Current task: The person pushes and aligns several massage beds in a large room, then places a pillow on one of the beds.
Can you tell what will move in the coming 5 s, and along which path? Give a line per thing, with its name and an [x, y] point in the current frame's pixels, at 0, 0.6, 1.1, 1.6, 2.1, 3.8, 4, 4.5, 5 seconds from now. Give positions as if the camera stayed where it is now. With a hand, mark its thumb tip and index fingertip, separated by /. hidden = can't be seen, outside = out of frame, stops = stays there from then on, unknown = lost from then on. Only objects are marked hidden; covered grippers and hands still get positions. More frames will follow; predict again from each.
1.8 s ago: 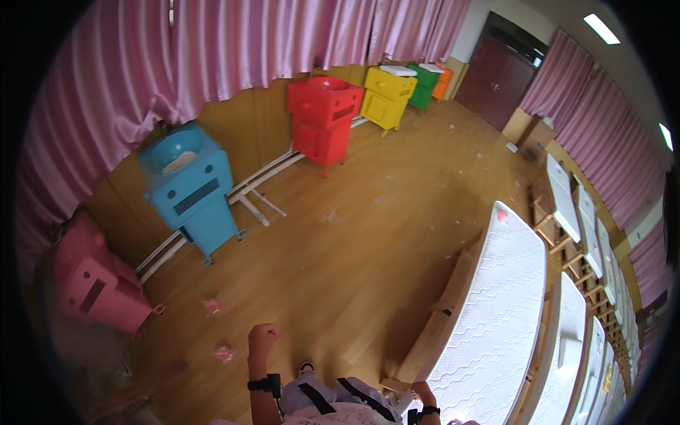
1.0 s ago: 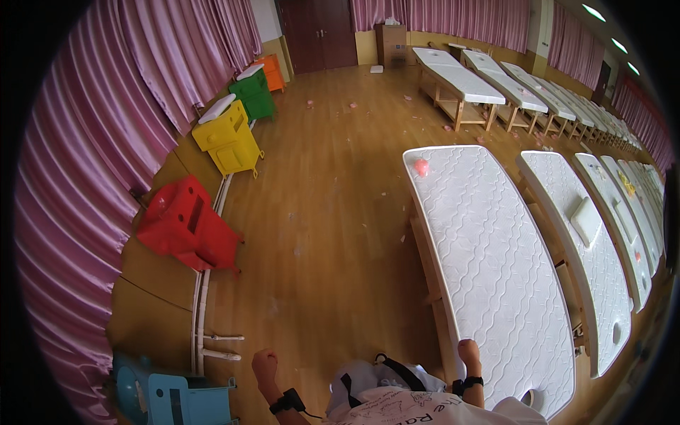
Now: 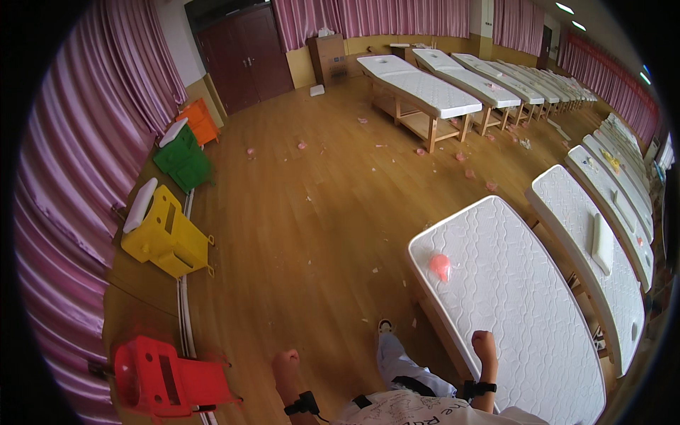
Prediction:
left hand: [293, 361]/[292, 363] [272, 274]/[275, 275] [284, 162]/[283, 164] [301, 126]/[301, 128] [310, 107]/[309, 108] [312, 67]/[313, 67] [314, 66]/[315, 66] [323, 60]/[323, 61] [354, 47]/[353, 48]
right hand: [475, 340]/[472, 340] [392, 202]/[392, 205] [405, 163]/[404, 166] [391, 117]/[391, 119] [390, 95]/[391, 97] [369, 72]/[370, 74] [368, 73]/[367, 75] [374, 71]/[374, 73] [365, 71]/[365, 72]

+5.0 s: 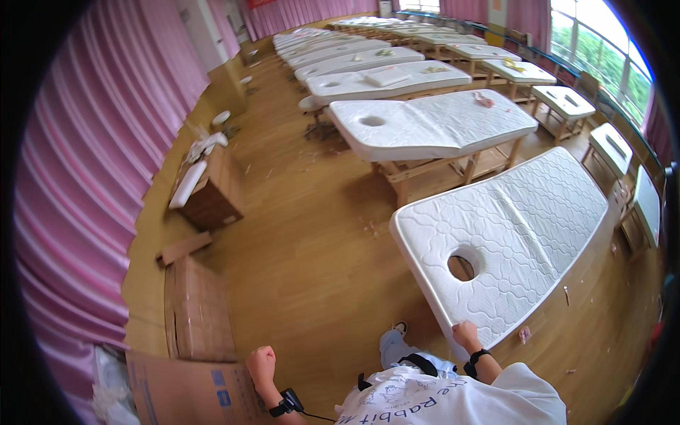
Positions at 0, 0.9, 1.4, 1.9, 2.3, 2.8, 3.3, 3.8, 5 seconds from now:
white massage bed with face hole: [510, 226] [510, 226] [510, 226] [510, 226] [524, 233] [527, 232] [531, 236] [529, 227] [521, 241]
left hand: [271, 357]/[273, 359] [413, 237]/[411, 240] [413, 239]/[412, 241] [407, 215]/[401, 213] [380, 214]/[382, 225] [381, 227]/[390, 237] [387, 222]/[398, 235] [390, 213]/[399, 226] [405, 256]/[414, 244]
right hand: [456, 330]/[457, 332] [452, 346]/[450, 349] [457, 341]/[455, 343] [464, 385]/[460, 386] [465, 383]/[457, 379] [461, 384]/[458, 376] [471, 383]/[466, 371] [482, 376]/[477, 362] [444, 345]/[450, 347]

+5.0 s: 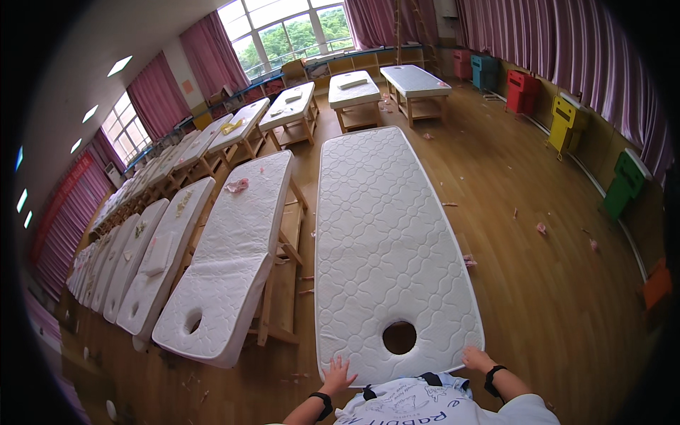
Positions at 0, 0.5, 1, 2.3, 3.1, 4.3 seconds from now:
white massage bed with face hole: [387, 244] [326, 240] stops
left hand: [355, 377]/[345, 363] [355, 398]/[357, 391] [357, 394]/[353, 390] outside outside [181, 337]/[175, 329]
right hand: [461, 359]/[464, 352] [452, 373]/[454, 369] [457, 367]/[457, 367] [362, 369]/[363, 367] [217, 360]/[210, 349] [225, 351]/[231, 339]

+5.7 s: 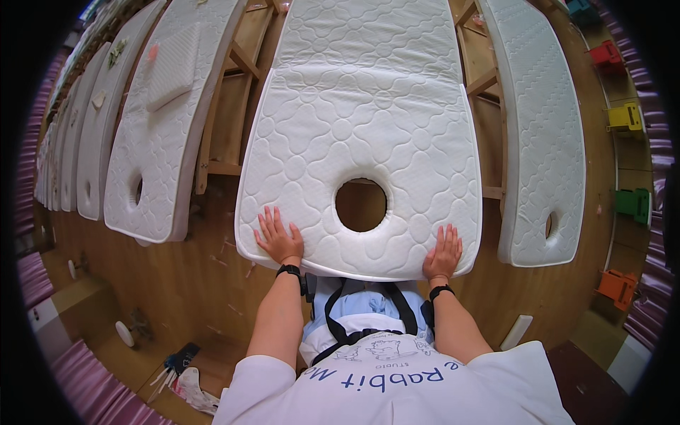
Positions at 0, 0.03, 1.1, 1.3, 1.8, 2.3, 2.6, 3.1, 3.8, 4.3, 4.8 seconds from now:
white massage bed with pink cloth: [367, 90] [367, 90] [367, 90] [368, 87] [370, 76] [375, 69] [371, 74] [369, 78] [366, 66] stops
left hand: [290, 226]/[276, 209] [290, 226]/[276, 209] [238, 226]/[232, 224] [241, 243]/[251, 244] [241, 237]/[254, 228] [237, 238]/[252, 226] [245, 240]/[257, 229] [255, 232]/[263, 232] [271, 232]/[279, 231] [267, 268]/[275, 267] [246, 319]/[251, 314]
right hand: [434, 250]/[443, 228] [434, 250]/[442, 228] [478, 264]/[467, 256] [471, 263]/[462, 255] [475, 259]/[462, 247] [476, 260]/[463, 245] [470, 260]/[457, 246] [448, 256]/[438, 252] [427, 234]/[422, 233] [429, 241]/[426, 243] [356, 227]/[355, 230]

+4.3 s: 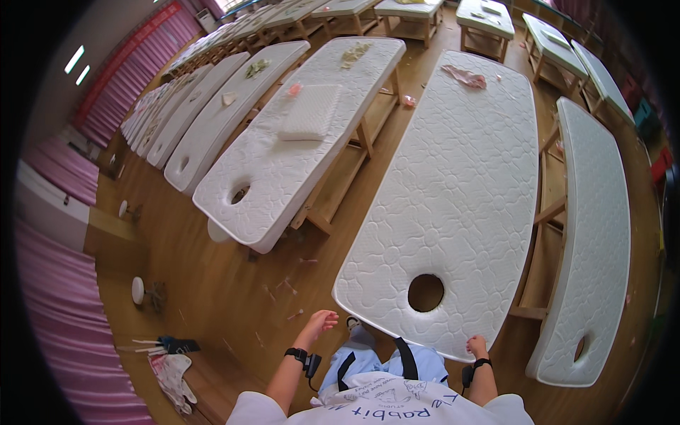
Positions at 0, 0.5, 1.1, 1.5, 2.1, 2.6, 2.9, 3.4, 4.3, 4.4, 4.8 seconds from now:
left hand: [328, 311]/[335, 314] [278, 347]/[285, 346] [270, 376]/[277, 373] [245, 349]/[251, 348] [225, 294]/[231, 296] [203, 220]/[210, 225] [212, 205]/[210, 213] [210, 209]/[220, 221] [208, 206]/[220, 215] [207, 205]/[219, 214] [203, 199]/[214, 205]
right hand: [471, 341]/[467, 342] [415, 308]/[413, 311] [356, 285]/[358, 286] [314, 254]/[314, 244] [291, 236]/[295, 229] [287, 255]/[297, 263] [297, 258]/[302, 269] [303, 261]/[299, 260] [303, 264]/[299, 258] [305, 263]/[301, 257] [310, 258]/[302, 255]

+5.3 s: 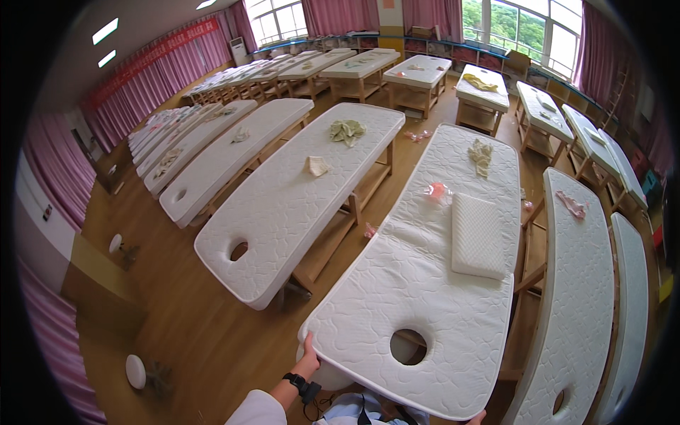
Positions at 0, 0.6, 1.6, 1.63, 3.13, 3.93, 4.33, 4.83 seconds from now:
white massage bed with pillow: [441, 252] [438, 254] [441, 250] [441, 250] [439, 260] [431, 279] stops
left hand: [309, 332]/[320, 337] [366, 373]/[360, 341] [366, 376]/[368, 339] unknown
right hand: [485, 402]/[475, 396] [454, 401]/[473, 388] [432, 411]/[456, 382] [432, 410]/[456, 382] [434, 413]/[454, 384] [455, 390]/[468, 377] stops

